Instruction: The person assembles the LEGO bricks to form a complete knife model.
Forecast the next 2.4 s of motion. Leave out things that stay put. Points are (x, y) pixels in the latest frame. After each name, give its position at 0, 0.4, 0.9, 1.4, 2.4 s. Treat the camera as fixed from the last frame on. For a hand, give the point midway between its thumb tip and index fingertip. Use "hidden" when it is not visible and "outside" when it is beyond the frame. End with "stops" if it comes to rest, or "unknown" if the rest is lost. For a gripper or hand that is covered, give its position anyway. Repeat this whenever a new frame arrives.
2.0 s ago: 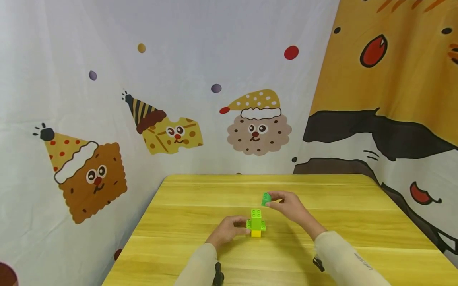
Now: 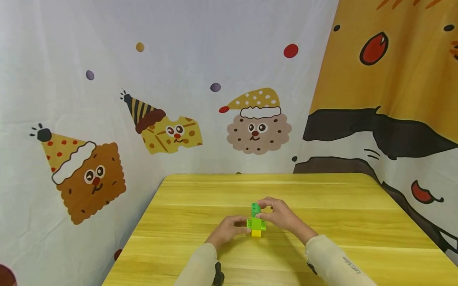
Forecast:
dark green LEGO brick: (255, 210) (256, 209) (256, 209) (256, 208) (254, 199)
left hand: (252, 227) (252, 227) (252, 227) (252, 225) (253, 216)

